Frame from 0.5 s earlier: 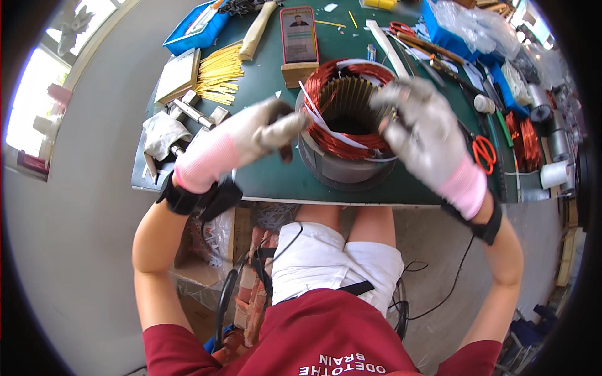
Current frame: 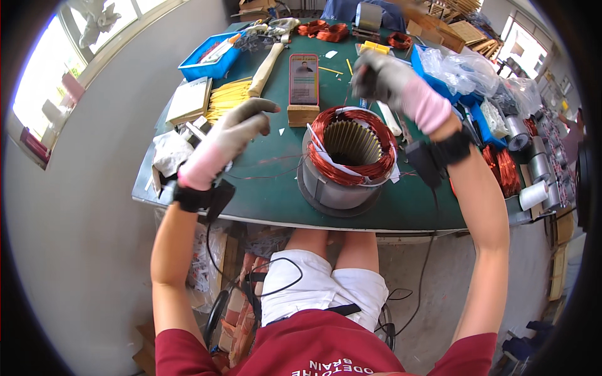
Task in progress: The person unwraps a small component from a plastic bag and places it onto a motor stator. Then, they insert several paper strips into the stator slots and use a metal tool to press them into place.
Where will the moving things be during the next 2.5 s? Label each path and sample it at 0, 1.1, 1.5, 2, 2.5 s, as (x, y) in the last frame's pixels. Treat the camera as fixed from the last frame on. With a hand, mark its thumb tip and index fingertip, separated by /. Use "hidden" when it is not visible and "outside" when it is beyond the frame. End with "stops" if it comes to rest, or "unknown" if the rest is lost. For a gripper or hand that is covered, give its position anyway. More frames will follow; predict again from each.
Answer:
white insulation paper piece: hidden (305, 217) (317, 208) (346, 208) (336, 202)
left hand: (265, 115)/(271, 118) (288, 193)/(281, 149) (287, 184)/(270, 147) (332, 209)/(340, 201) (332, 206)/(328, 194)
right hand: (363, 55)/(356, 70) (413, 146)/(408, 123) (339, 227)/(341, 217) (357, 224)/(354, 219) (348, 232)/(349, 215)

